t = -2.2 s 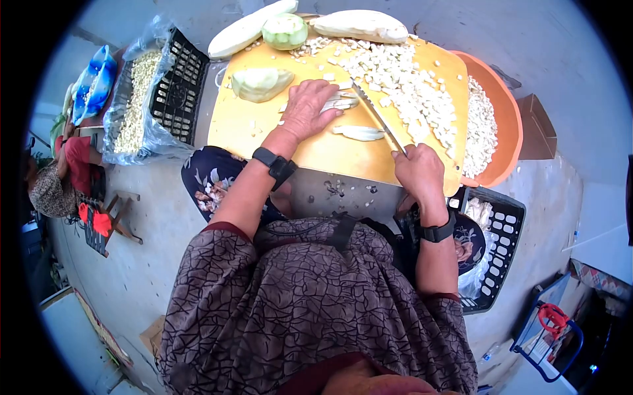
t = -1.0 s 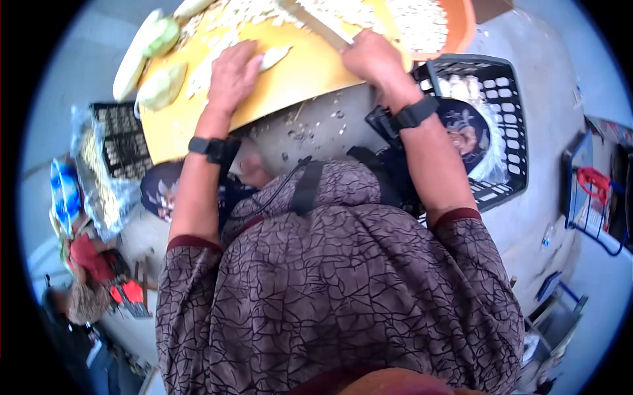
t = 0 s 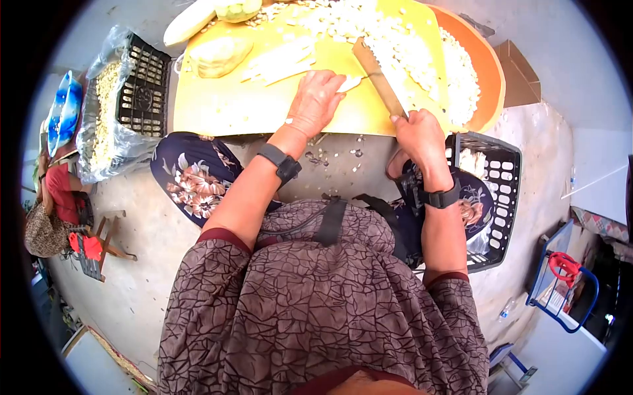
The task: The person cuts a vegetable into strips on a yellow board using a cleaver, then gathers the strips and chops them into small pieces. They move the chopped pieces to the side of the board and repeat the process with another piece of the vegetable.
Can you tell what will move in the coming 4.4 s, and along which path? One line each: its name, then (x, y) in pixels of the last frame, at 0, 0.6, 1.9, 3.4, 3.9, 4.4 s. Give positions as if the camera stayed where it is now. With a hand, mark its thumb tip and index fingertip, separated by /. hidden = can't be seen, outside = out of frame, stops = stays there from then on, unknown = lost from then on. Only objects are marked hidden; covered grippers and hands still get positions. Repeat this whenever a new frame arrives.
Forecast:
steel cleaver: (382, 84) (383, 86) (370, 87) (372, 86) (366, 88) (377, 71)
bunch of pale vegetable strips: (345, 85) (356, 90) (360, 91) (352, 92) stops
left hand: (341, 97)/(344, 77) (347, 100)/(356, 82) (351, 100)/(354, 91) (337, 99)/(343, 89) (338, 99)/(343, 90) (349, 98)/(350, 84)
right hand: (394, 119)/(404, 131) (397, 120)/(408, 132) (385, 123)/(396, 134) (386, 123)/(395, 145) (380, 129)/(389, 146) (384, 108)/(394, 126)

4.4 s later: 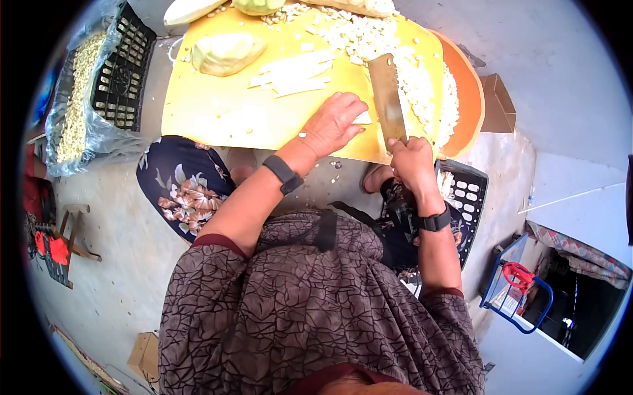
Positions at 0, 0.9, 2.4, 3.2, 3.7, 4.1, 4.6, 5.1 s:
steel cleaver: (389, 103) (382, 104) (368, 120) (385, 111) (380, 140) (375, 141) (389, 112) (390, 112)
bunch of pale vegetable strips: (362, 118) (358, 118) (349, 119) (347, 118) hidden hidden hidden hidden
bunch of pale vegetable strips: (300, 85) (300, 85) (300, 85) (300, 85) (308, 84) (315, 89) (309, 92) (326, 96)
bunch of pale vegetable strips: (293, 69) (293, 69) (293, 69) (293, 69) (293, 69) (293, 69) (303, 53) (283, 59)
left hand: (359, 126)/(364, 113) (351, 123)/(357, 114) (344, 121)/(346, 116) (343, 121)/(347, 113) (299, 97)/(305, 79) (308, 104)/(314, 85) (285, 65)/(297, 61) (320, 113)/(332, 91)
right hand: (389, 140)/(393, 157) (380, 143)/(384, 162) (371, 162)/(379, 182) (388, 151)/(391, 169) (393, 180)/(394, 189) (391, 179)/(395, 189) (398, 150)/(407, 159) (398, 149)/(406, 161)

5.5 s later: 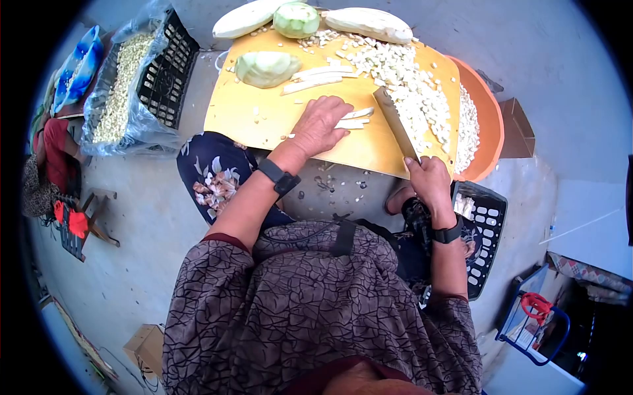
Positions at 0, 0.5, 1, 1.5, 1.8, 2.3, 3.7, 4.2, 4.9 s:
steel cleaver: (398, 126) (392, 132) (386, 133) (381, 133) (381, 124) (373, 131) (373, 115) (355, 124) (353, 121)
bunch of pale vegetable strips: (350, 119) (356, 121) (358, 122) (357, 123) (354, 123) (351, 125) (341, 126) (339, 127) (336, 125)
left hand: (343, 133)/(351, 111) (348, 134)/(354, 116) (350, 134)/(354, 118) (348, 132)/(352, 120) (348, 133)/(351, 119) (344, 134)/(346, 123) (336, 137)/(335, 120) (332, 136)/(332, 125) (332, 134)/(330, 122)
right hand: (407, 160)/(416, 174) (400, 168)/(409, 185) (396, 169)/(404, 185) (390, 170)/(399, 184) (390, 160)/(399, 175) (385, 168)/(395, 183) (378, 153)/(386, 171) (365, 163)/(376, 182) (364, 158)/(377, 177)

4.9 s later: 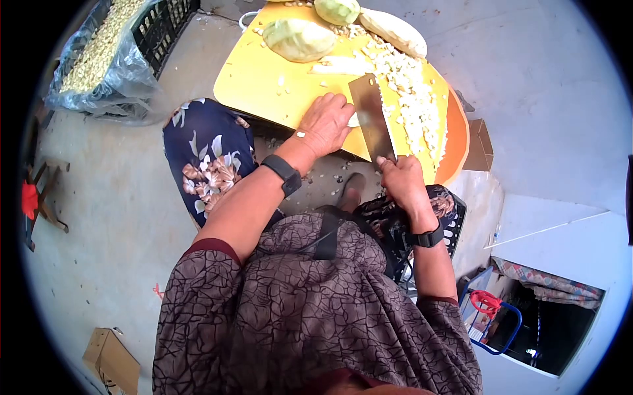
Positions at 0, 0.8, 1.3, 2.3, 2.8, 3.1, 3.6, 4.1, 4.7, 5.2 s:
steel cleaver: (373, 119) (373, 109) (369, 121) (366, 120) (363, 118) (359, 114) (356, 107) (385, 113) (401, 122) (390, 126)
bunch of pale vegetable strips: (340, 66) (340, 66) (340, 66) (340, 66) (340, 66) (340, 66) (340, 66) (340, 66) (344, 68) (343, 79)
left hand: (347, 128)/(350, 116) (345, 129)/(349, 116) (343, 128)/(349, 119) (338, 121)/(345, 114) (339, 120)/(345, 115) (339, 118)/(345, 114) (341, 119)/(346, 115) (335, 87)/(346, 79) (325, 85)/(336, 76) (335, 95)/(343, 95)
right hand: (379, 157)/(386, 177) (373, 147)/(377, 162) (376, 160)/(381, 176) (373, 160)/(379, 175) (369, 163)/(375, 178) (365, 154)/(368, 166) (363, 148)/(369, 158) (389, 152)/(389, 171) (403, 157)/(407, 171) (389, 162)/(392, 173)

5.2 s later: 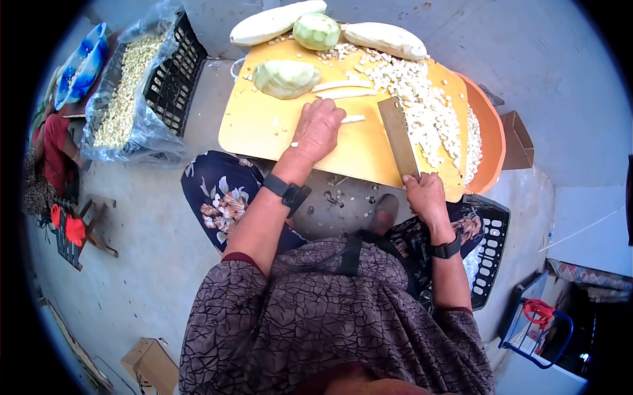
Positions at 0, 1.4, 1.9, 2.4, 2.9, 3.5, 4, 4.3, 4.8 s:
steel cleaver: (400, 140) (400, 142) (395, 130) (385, 129) (391, 131) (404, 129) (403, 123) (402, 127) (389, 139)
bunch of pale vegetable strips: (344, 103) (349, 108) (355, 117) (358, 123) (360, 124) (364, 134) (364, 138) (368, 138) (370, 139)
left hand: (332, 122)/(341, 119) (330, 109)/(340, 99) (342, 131)/(349, 113) (345, 135)/(352, 119) (350, 137)/(353, 120) (346, 143)/(353, 131) (350, 148)/(356, 134) stops
right hand: (403, 178)/(410, 189) (402, 178)/(408, 195) (404, 164)/(411, 184) (396, 166)/(404, 180) (400, 167)/(409, 182) (414, 157)/(418, 177) (408, 158)/(417, 172) (409, 159)/(414, 177) (402, 175)/(410, 193)

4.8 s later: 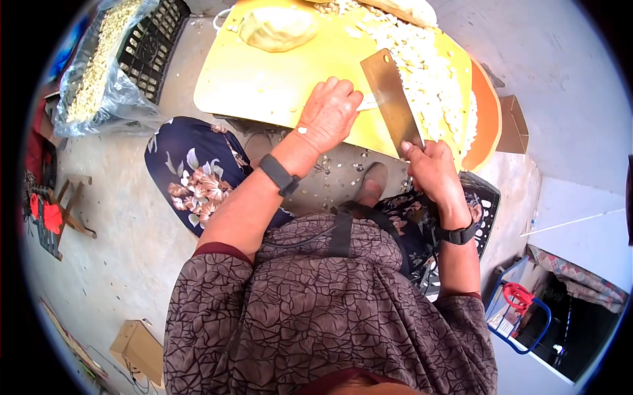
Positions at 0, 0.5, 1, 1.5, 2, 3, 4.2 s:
steel cleaver: (393, 103) (378, 91) (385, 98) (376, 87) (377, 100) (371, 97) (362, 89)
bunch of pale vegetable strips: (367, 103) (365, 103) (360, 104) (358, 104) (354, 105) stops
left hand: (351, 113)/(358, 99) (353, 114)/(359, 99) (344, 115)/(350, 101) (347, 116)/(351, 102) (340, 116)/(343, 101) stops
right hand: (404, 144)/(411, 164) (388, 133)/(398, 152) (397, 139)/(408, 159) (384, 130)/(393, 148) (390, 142)/(400, 159) (384, 140)/(392, 156) (375, 133)/(385, 148)

